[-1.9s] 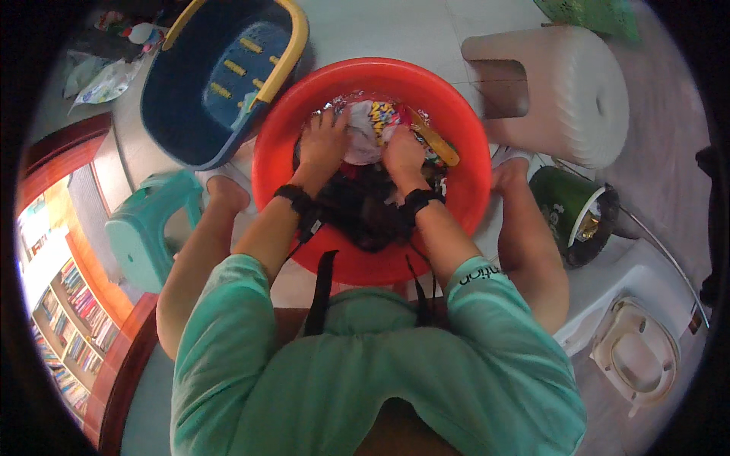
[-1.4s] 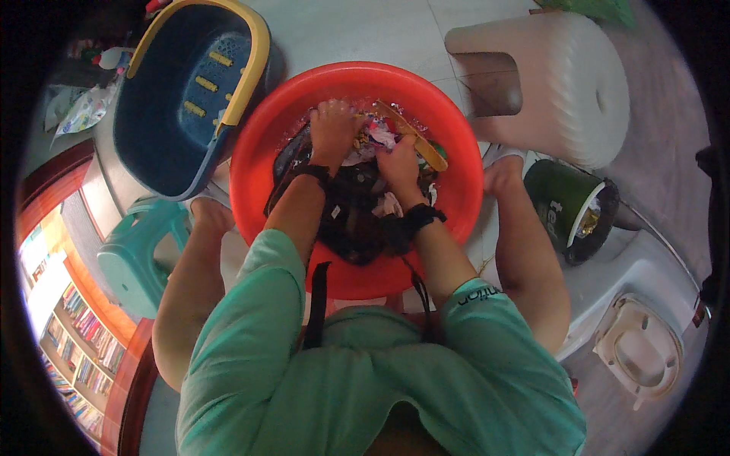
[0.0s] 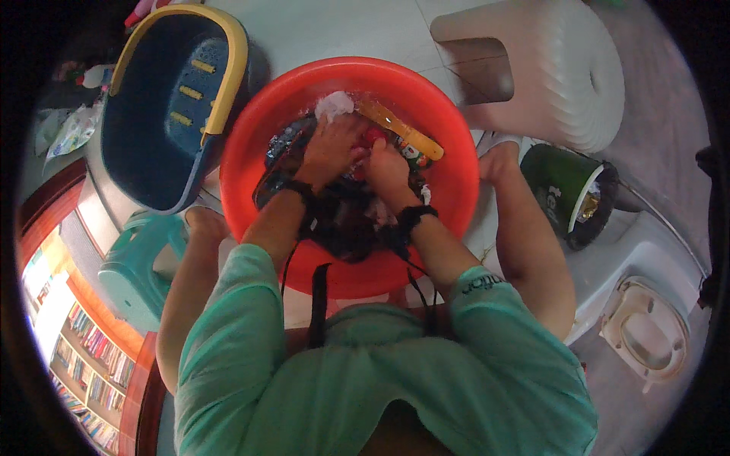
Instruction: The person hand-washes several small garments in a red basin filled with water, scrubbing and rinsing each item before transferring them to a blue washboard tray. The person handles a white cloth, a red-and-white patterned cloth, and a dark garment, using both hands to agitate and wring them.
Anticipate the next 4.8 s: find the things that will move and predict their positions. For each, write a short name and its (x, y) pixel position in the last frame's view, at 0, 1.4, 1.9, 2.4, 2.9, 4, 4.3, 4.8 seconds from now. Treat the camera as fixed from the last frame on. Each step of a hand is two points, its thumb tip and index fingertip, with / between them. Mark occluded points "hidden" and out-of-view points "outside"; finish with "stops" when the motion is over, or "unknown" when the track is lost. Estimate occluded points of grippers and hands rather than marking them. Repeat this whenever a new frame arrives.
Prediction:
red-and-white patterned cloth: (356, 125) (336, 134) (347, 124) (334, 132) (323, 206) (352, 211) (342, 314) (347, 205)
left hand: (363, 149)/(364, 121) (297, 119)/(284, 111) (360, 151)/(356, 114) (328, 181)/(323, 122) (307, 204)/(318, 178) (338, 240)/(326, 127) (241, 410)/(285, 157) (367, 175)/(334, 129)
right hand: (367, 157)/(379, 144) (374, 126)/(385, 117) (365, 144)/(379, 120) (364, 141)/(361, 128) (401, 235)/(373, 190) (336, 251)/(319, 200) (377, 309)/(312, 293) (316, 254)/(320, 222)

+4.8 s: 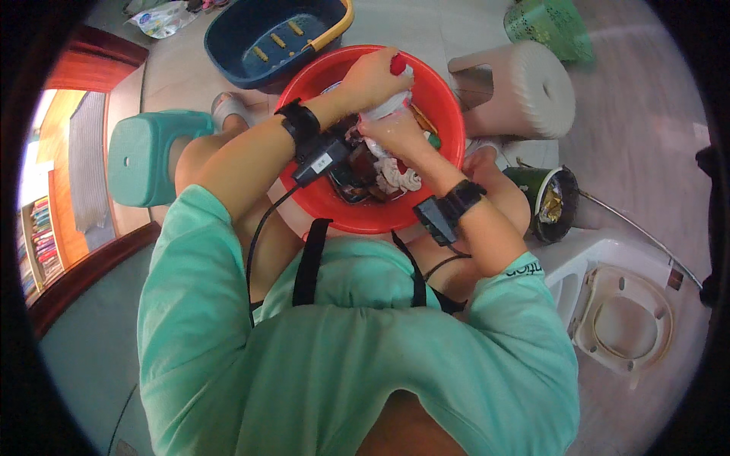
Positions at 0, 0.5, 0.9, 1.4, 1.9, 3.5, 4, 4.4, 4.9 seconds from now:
red-and-white patterned cloth: (390, 103) (407, 93) (425, 78) (391, 106) (414, 79) (376, 103) (285, 34) (264, 45) (264, 45)
white cloth with black print: (396, 176) (396, 176) (396, 176) (396, 176) (396, 176) (396, 176) (395, 173) (390, 174) (400, 121)
dark green bag with brown straps: (356, 169) (356, 169) (356, 169) (356, 169) (356, 169) (356, 169) (356, 169) (356, 169) (359, 136)
left hand: (410, 84)/(397, 63) (412, 34)/(413, 50) outside/(441, 19) (420, 80)/(408, 62) (433, 34)/(432, 43) (371, 89)/(364, 84) (275, 42)/(269, 42) (321, 119)/(317, 119) (339, 114)/(337, 91)
right hand: (358, 125)/(363, 117) (402, 85)/(390, 90) (479, 69)/(393, 62) (362, 116)/(372, 103) (407, 78)/(401, 80) (382, 128)/(402, 104) (403, 173)/(414, 159) (398, 183)/(409, 165) (410, 113)/(399, 104)

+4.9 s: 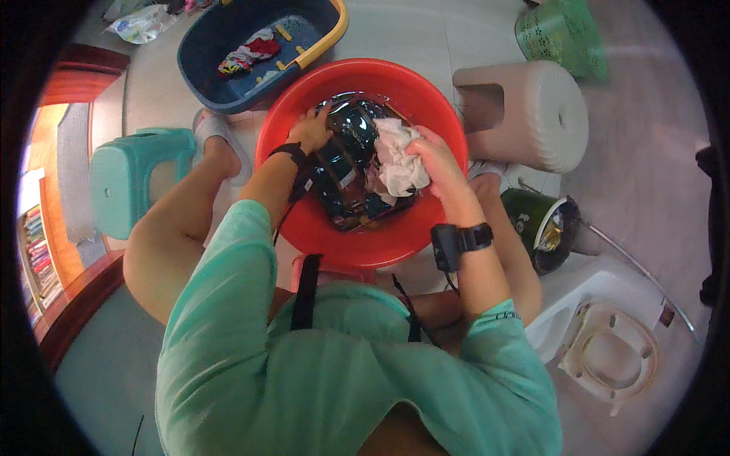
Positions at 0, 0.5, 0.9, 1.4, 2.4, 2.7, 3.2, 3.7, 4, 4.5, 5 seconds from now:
white cloth with black print: (397, 160) (364, 90) (336, 122) (355, 129) (342, 125) (353, 123) (356, 106) (346, 132) (346, 123) (368, 109) (347, 136)
dark green bag with brown straps: (351, 160) (358, 176) (349, 178) stops
left hand: (330, 132)/(328, 105) (319, 172)/(318, 171) (324, 182)/(319, 182) (347, 134)/(343, 108) (332, 111)/(324, 110) (348, 136)/(347, 122) (388, 128)/(384, 127) (333, 100)/(330, 108) (352, 132)/(340, 111) (387, 125)/(383, 119) (337, 101)/(331, 113)
right hand: (409, 148)/(397, 134) (416, 93)/(396, 73) (356, 132)/(363, 117) (371, 124)/(380, 126) (357, 112)/(353, 118) (360, 129)/(367, 122) (380, 99)/(359, 108) (357, 121)/(359, 130) (362, 137)/(370, 121) (382, 100)/(368, 106) (362, 118)/(353, 125)

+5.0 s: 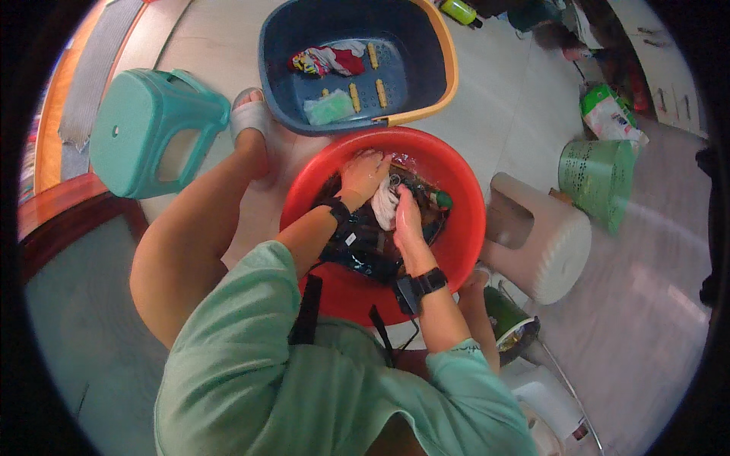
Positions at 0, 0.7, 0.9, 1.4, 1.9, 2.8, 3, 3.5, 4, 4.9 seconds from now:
white cloth with black print: (387, 202) (393, 187) (410, 191) (387, 203) (391, 188) (414, 257) (426, 268) (416, 223) (439, 260) (420, 236)
left hand: (391, 160)/(379, 166) (395, 177)/(390, 171) (434, 213)/(428, 209) (385, 168)/(380, 162) (377, 213)/(390, 179) (416, 266)/(433, 252) (434, 279)/(457, 264) (413, 189)/(430, 174) (449, 245)/(464, 194) (450, 208)/(443, 203)
right hand: (405, 186)/(391, 185) (400, 181)/(409, 180) (437, 182)/(414, 179) (413, 188)/(402, 187) (394, 202)/(411, 182) (392, 286)/(427, 231) (380, 292)/(395, 242) (440, 233)/(404, 218) (447, 265)/(422, 242) (392, 229)/(407, 223)

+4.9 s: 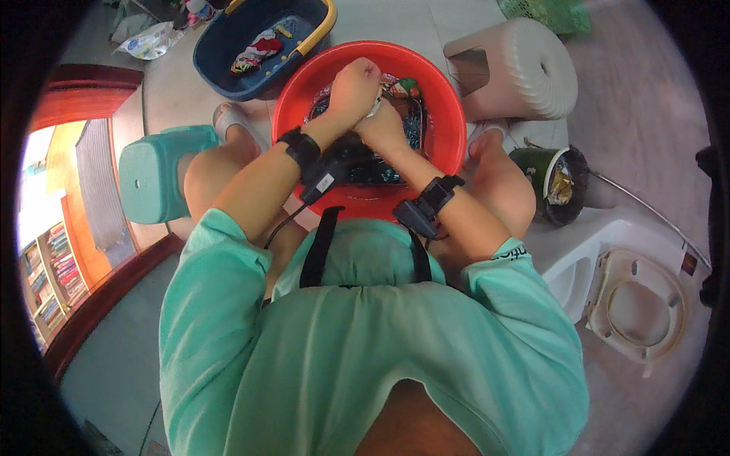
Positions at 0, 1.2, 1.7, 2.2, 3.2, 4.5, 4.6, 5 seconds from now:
white cloth with black print: (374, 106) (384, 103) (315, 71) (295, 32) stops
dark green bag with brown straps: (365, 154) (365, 154) (365, 154) (351, 134) (363, 143) (361, 137) (362, 137) (357, 127)
wooden scrub brush: (352, 80) (352, 80) (352, 80) (352, 80) (352, 80) (412, 116) (415, 110) (417, 124)
left hand: (377, 70)/(374, 72) (394, 98)/(393, 92) (305, 81)/(305, 58) (290, 75)/(287, 69) (338, 136)/(341, 140) (350, 150)/(359, 117) (343, 142)/(350, 111) (335, 122)/(344, 98)
right hand: (344, 112)/(359, 104) (345, 134)/(355, 116) (357, 124)/(384, 94) (372, 138)/(373, 120) (377, 103)/(378, 92) (408, 138)/(413, 138) (411, 131)/(421, 127) (413, 148)/(423, 148)

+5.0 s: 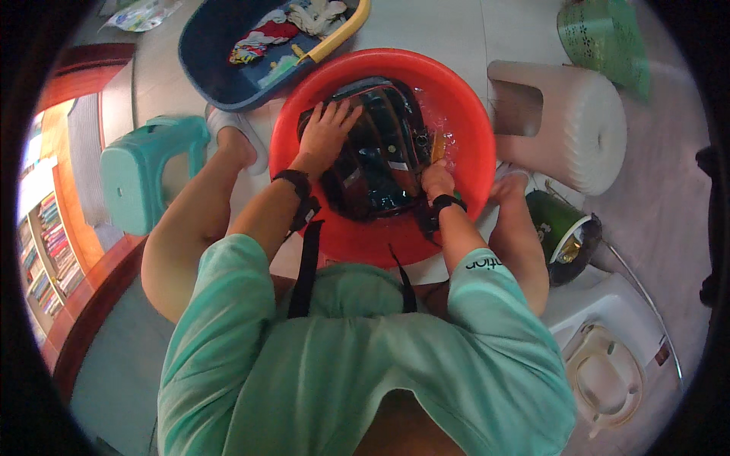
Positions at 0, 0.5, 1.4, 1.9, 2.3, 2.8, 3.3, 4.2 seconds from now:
dark green bag with brown straps: (371, 148) (380, 151) (372, 175) (373, 159) (373, 150) (356, 169) stops
wooden scrub brush: (438, 149) (450, 152) (473, 146) (409, 169) (360, 170) (378, 104) (383, 97) (412, 123)
left hand: (345, 137)/(360, 111) (361, 149)/(376, 112) (336, 208)/(333, 193) (344, 176)/(342, 179) (359, 190)/(359, 188) (341, 200)/(345, 197) (337, 206)/(337, 205) (321, 162)/(314, 148)
right hand: (427, 169)/(438, 169) (435, 170)/(448, 172) (447, 160)/(459, 146) (406, 192)/(421, 188) (373, 194)/(370, 173) (394, 128)/(377, 109) (403, 114)/(389, 95) (410, 148)/(416, 125)

